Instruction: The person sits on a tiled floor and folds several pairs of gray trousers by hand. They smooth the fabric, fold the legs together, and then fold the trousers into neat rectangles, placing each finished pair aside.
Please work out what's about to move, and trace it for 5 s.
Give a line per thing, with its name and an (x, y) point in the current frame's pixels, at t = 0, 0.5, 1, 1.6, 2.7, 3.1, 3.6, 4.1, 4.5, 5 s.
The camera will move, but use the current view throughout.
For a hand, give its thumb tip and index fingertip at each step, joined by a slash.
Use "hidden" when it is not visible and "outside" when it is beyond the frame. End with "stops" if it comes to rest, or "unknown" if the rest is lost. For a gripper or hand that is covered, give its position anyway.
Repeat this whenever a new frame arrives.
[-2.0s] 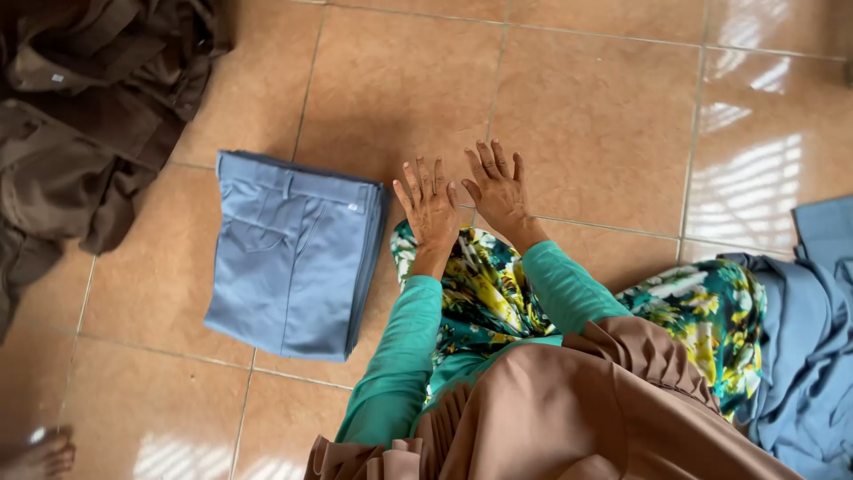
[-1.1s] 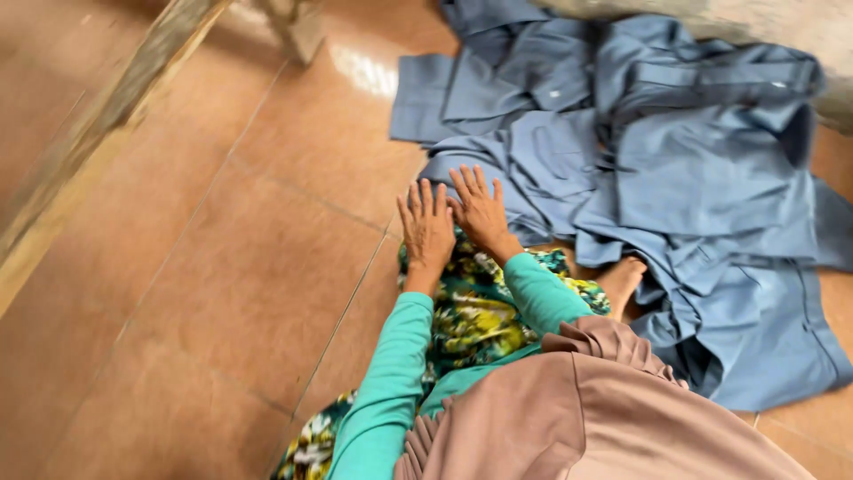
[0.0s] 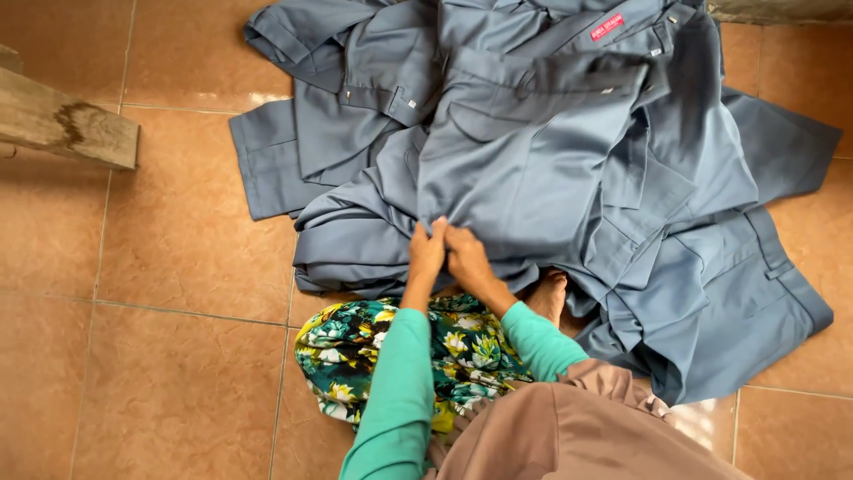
gray-blue trousers: (526, 160) (424, 217) (376, 242) (274, 315) outside outside outside outside outside outside
left hand: (441, 217)/(430, 218) (342, 251)/(320, 234) (403, 198)/(381, 191) (244, 283)/(236, 277) outside outside (250, 478)/(283, 460) outside outside/(282, 473) outside
right hand: (452, 246)/(434, 228) (569, 153)/(588, 128) (405, 193)/(400, 187) (323, 136)/(332, 134) (303, 415)/(265, 425) (289, 445)/(258, 465) (280, 470)/(263, 472) (285, 466)/(273, 472) (287, 459)/(275, 463) outside

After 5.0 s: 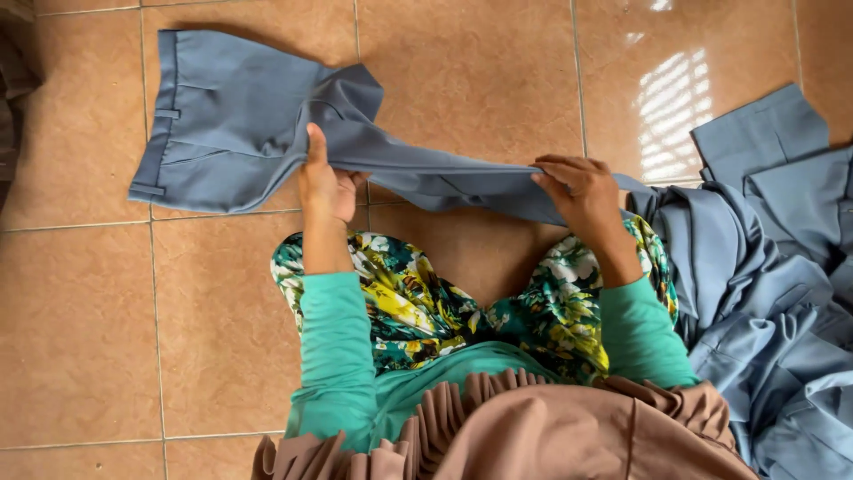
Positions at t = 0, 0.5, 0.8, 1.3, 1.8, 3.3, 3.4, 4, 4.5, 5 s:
gray-blue trousers: (353, 133) (338, 141) (337, 139) (366, 106) (367, 145) (362, 145) (364, 147) (364, 145) (445, 154) (376, 143)
left hand: (309, 124)/(338, 133) (271, 130)/(300, 134) (267, 123)/(298, 127) (244, 108)/(270, 104) (344, 191)/(323, 211) (418, 221)/(413, 213) (418, 224)/(413, 214) (417, 209)/(405, 178) (520, 205)/(517, 178) (382, 160)/(406, 163)
right hand: (534, 174)/(533, 169) (489, 234)/(493, 195) (475, 218)/(475, 201) (570, 120)/(560, 112) (563, 204)/(545, 188) (574, 170)/(583, 153) (570, 170)/(607, 146) (561, 172)/(577, 158) (686, 146)/(689, 100) (435, 159)/(449, 120)

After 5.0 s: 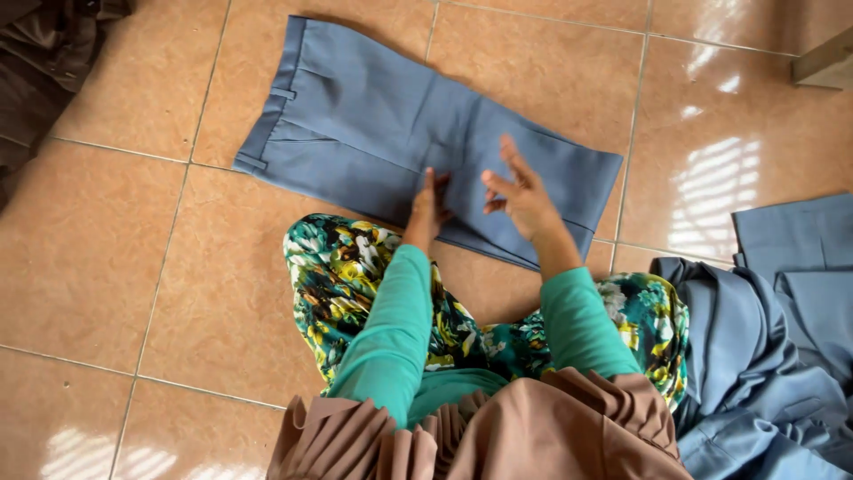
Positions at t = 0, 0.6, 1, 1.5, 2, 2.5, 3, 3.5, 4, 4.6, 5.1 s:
gray-blue trousers: (426, 147) (423, 149) (422, 139) (409, 136) (413, 145) (419, 144) (502, 185) (473, 175) (525, 182) (510, 184) (502, 186)
left hand: (427, 164)/(448, 174) (460, 184)/(458, 163) (459, 187)/(459, 160) (453, 186)/(448, 158) (451, 185)/(448, 156) (455, 186)/(453, 163) (515, 242)/(533, 235) (509, 269)/(525, 271) (456, 205)/(439, 194) (466, 204)/(461, 175) (452, 198)/(442, 173)
right hand: (481, 175)/(503, 142) (536, 185)/(544, 166) (582, 199)/(600, 185) (571, 160)/(589, 142) (588, 214)/(607, 202) (595, 226)/(590, 233) (602, 161)/(612, 155) (495, 239)/(503, 211) (560, 238)/(560, 204) (512, 210)/(523, 186) (571, 190)/(589, 177)

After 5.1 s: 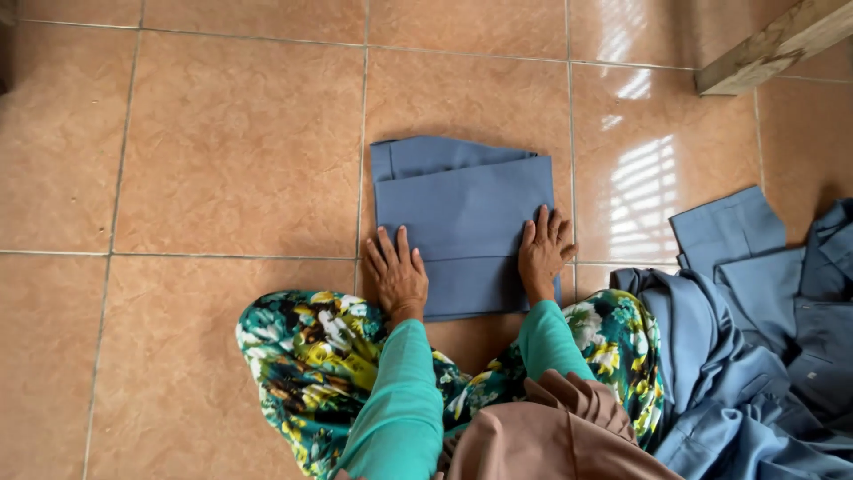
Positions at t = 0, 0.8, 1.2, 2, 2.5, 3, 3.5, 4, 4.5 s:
gray-blue trousers: (464, 229) (466, 231) (467, 229) (468, 228) (470, 230) (466, 230) (449, 247) (452, 221) (453, 212)
left hand: (416, 250)/(401, 227) (415, 250)/(402, 224) (415, 249)/(402, 224) (415, 250)/(403, 224) (415, 251)/(403, 228) (410, 263)/(371, 254) (417, 275)/(405, 268) (467, 225)/(472, 215) (471, 284)/(446, 290)
right hand: (529, 223)/(544, 207) (490, 170)/(500, 161) (497, 179)/(529, 185) (513, 206)/(522, 180) (487, 294)/(498, 253) (502, 288)/(510, 248) (503, 319)/(492, 269) (493, 289)/(494, 276) (490, 275)/(490, 267)

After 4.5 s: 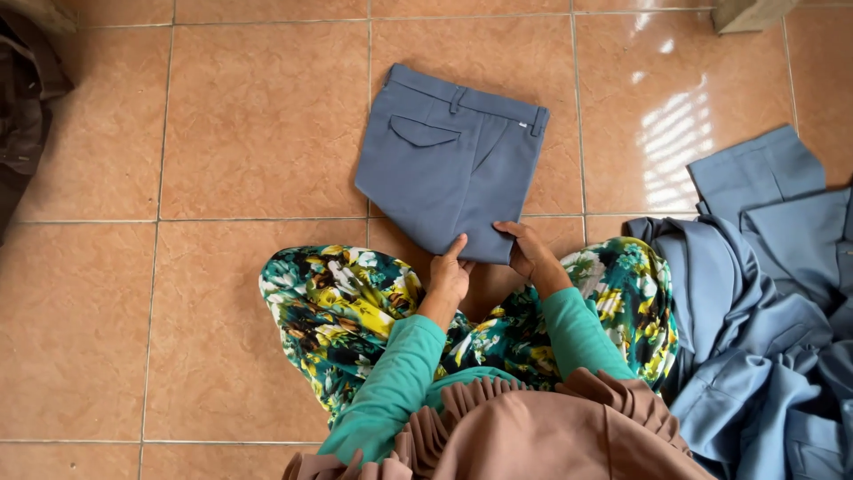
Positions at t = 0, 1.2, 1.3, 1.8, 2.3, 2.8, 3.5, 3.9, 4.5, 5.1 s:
gray-blue trousers: (453, 163) (134, 294) (171, 308) (181, 308) (181, 315) stops
left hand: (470, 226)/(451, 239) (130, 391)/(105, 390) (183, 391)/(149, 404) (221, 345)/(178, 345) (222, 291)/(185, 295) (275, 222)/(240, 215) (382, 191)/(353, 176) (428, 188)/(405, 170) (675, 242)/(667, 213) (772, 364)/(767, 341)
right hand: (491, 220)/(495, 218) (179, 211)/(200, 186) (228, 240)/(250, 218) (252, 243)/(249, 225) (226, 283)/(220, 253) (298, 220)/(295, 185) (409, 190)/(420, 156) (457, 192)/(472, 161) (696, 251)/(727, 241) outside

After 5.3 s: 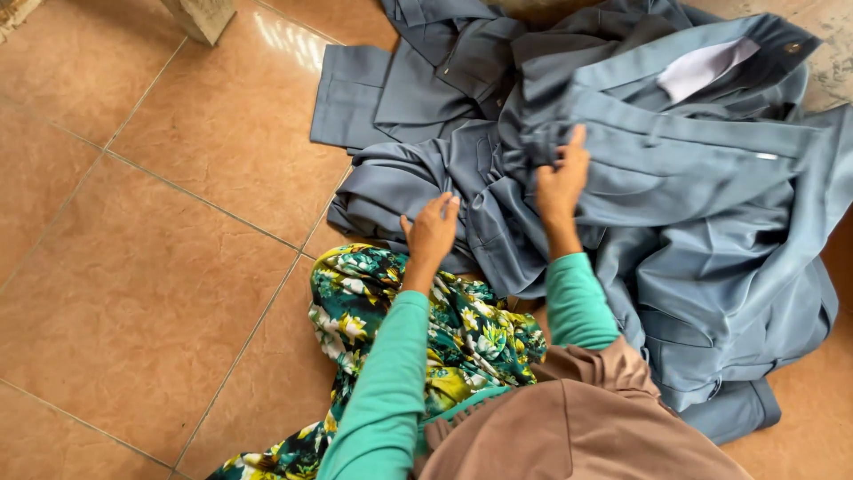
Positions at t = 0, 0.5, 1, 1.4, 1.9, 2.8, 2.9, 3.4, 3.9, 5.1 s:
gray-blue trousers: (693, 153) (511, 185) (496, 186) (485, 185) (459, 180) (403, 210) (406, 208) (351, 220) (355, 209) (175, 361)
left hand: (458, 200)/(450, 195) (377, 188)/(372, 188) (475, 194)/(474, 171) (439, 234)/(422, 223) (362, 254)/(353, 237) (239, 334)/(255, 330) (256, 323)/(268, 319) (126, 330)/(100, 337) (220, 368)/(214, 373) outside/(184, 462)
right hand: (547, 162)/(581, 127) (435, 220)/(425, 201) (510, 212)/(544, 184) (491, 192)/(486, 181) (503, 133)/(515, 123) (284, 330)/(281, 330) (281, 333)/(279, 333) (295, 305)/(293, 300) (336, 299)/(337, 302) (177, 436)/(186, 435)

